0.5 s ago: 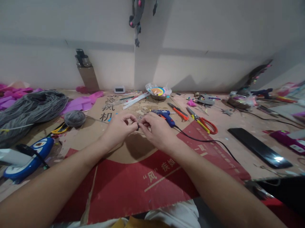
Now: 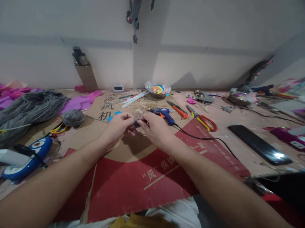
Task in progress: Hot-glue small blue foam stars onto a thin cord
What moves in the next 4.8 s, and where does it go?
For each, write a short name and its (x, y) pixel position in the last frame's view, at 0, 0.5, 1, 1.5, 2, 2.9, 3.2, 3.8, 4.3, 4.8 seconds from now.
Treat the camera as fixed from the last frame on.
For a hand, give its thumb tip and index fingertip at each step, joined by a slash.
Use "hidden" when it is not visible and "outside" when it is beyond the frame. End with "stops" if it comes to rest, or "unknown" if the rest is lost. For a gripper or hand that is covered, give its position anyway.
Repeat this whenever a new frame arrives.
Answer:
blue foam star wrapped with gray yarn: (136, 124) (136, 118) (137, 117) (139, 116) (141, 116) (142, 116) (141, 116) (144, 114) (140, 118) (142, 116)
left hand: (137, 121)/(134, 122) (134, 118)/(132, 118) (135, 118)/(132, 118) (136, 118)/(133, 118) (140, 119)/(137, 120) (139, 118)/(138, 117) (140, 119)/(138, 119) (139, 120)/(142, 117) (137, 122)/(135, 124) (139, 118)/(140, 120)
right hand: (139, 121)/(141, 126) (140, 121)/(140, 123) (139, 121)/(139, 124) (139, 119)/(143, 124) (140, 119)/(146, 123) (139, 119)/(146, 122) (139, 120)/(145, 123) (142, 117)/(149, 119) (138, 122)/(145, 124) (139, 119)/(147, 121)

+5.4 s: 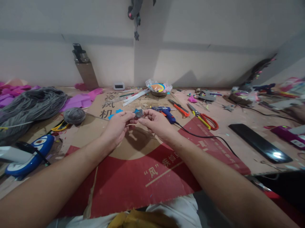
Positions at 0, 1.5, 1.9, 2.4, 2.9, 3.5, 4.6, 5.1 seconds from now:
blue foam star wrapped with gray yarn: (139, 113) (144, 112) (137, 113) (134, 111) (125, 108) (123, 110) stops
blue hot glue gun: (164, 112) (164, 112) (164, 112) (164, 112) (161, 110) (158, 99) (142, 108) (142, 108)
left hand: (137, 114)/(135, 116) (142, 117)/(143, 116) (137, 115)/(135, 116) (133, 113)/(131, 113) (125, 109)/(123, 110) (124, 112)/(122, 112) (126, 114)/(125, 115) (125, 114)/(124, 114)
right hand: (138, 119)/(141, 117) (142, 114)/(147, 118) (137, 119)/(140, 115) (140, 119)/(140, 119) (163, 112)/(167, 114) (156, 109)/(157, 107) (145, 118)/(144, 113) (145, 118)/(144, 113)

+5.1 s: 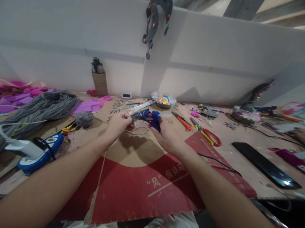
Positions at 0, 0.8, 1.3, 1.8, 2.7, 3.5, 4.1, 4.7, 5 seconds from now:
blue foam star wrapped with gray yarn: (134, 118) (133, 117) (133, 116) (134, 117) (143, 119) (147, 130) (149, 132) (149, 131) (145, 133)
blue hot glue gun: (152, 117) (151, 117) (153, 115) (153, 116) (174, 123) stops
left hand: (133, 121)/(133, 121) (133, 119)/(133, 120) (133, 118)/(132, 120) (135, 119)/(133, 121) (142, 121)/(137, 124) (145, 131)/(143, 131) (146, 132)/(145, 132) (148, 129)/(147, 131) (144, 130)/(143, 131)
right hand: (152, 127)/(151, 122) (152, 126)/(150, 121) (153, 124)/(153, 119) (153, 125)/(152, 119) (139, 131)/(143, 119) (149, 127)/(150, 128) (149, 127)/(153, 129) (149, 127)/(154, 128) (148, 128)/(151, 129)

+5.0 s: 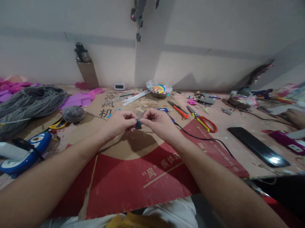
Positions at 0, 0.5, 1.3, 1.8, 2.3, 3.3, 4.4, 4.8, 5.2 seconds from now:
left hand: (136, 122)/(136, 123) (138, 126)/(137, 127) (138, 123)/(138, 124) (141, 123)/(141, 124) (139, 124)/(139, 127) (142, 119)/(142, 121) (140, 118)/(138, 117) (142, 119)/(140, 119) (143, 123)/(143, 121)

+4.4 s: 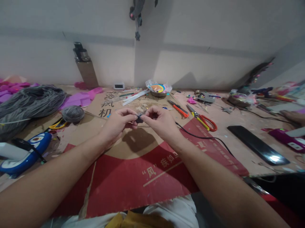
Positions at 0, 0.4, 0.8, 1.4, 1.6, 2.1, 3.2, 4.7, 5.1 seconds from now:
left hand: (139, 117)/(137, 116) (141, 118)/(139, 118) (143, 122)/(142, 120) (141, 120)/(140, 121) (142, 121)/(142, 120) (141, 119)/(139, 122) (141, 119)/(140, 121) (137, 119)/(139, 118) (137, 120)/(139, 117)

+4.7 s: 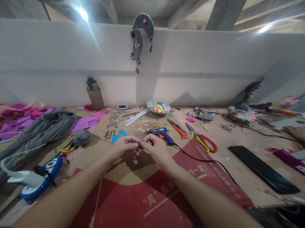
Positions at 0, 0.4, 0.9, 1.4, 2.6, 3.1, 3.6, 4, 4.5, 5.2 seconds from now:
blue foam star wrapped with gray yarn: (141, 146) (140, 147) (140, 149) (140, 147) (141, 145) (134, 138) (128, 131) (127, 129) (126, 129) (125, 131)
blue hot glue gun: (162, 133) (162, 133) (162, 133) (162, 133) (162, 133) (162, 133) (158, 134) (157, 134) (152, 126) (146, 132)
left hand: (140, 146)/(141, 144) (139, 147)/(141, 143) (141, 149)/(140, 147) (140, 150)/(141, 147) (141, 143)/(140, 145) (133, 136)/(131, 137) (125, 130)/(125, 130) stops
right hand: (141, 142)/(146, 145) (141, 143)/(145, 146) (139, 146)/(144, 148) (139, 145)/(145, 147) (142, 142)/(143, 143) (141, 144)/(140, 145) (159, 131)/(161, 131) (161, 139)/(161, 138) (148, 137)/(147, 130) (145, 141)/(143, 136)

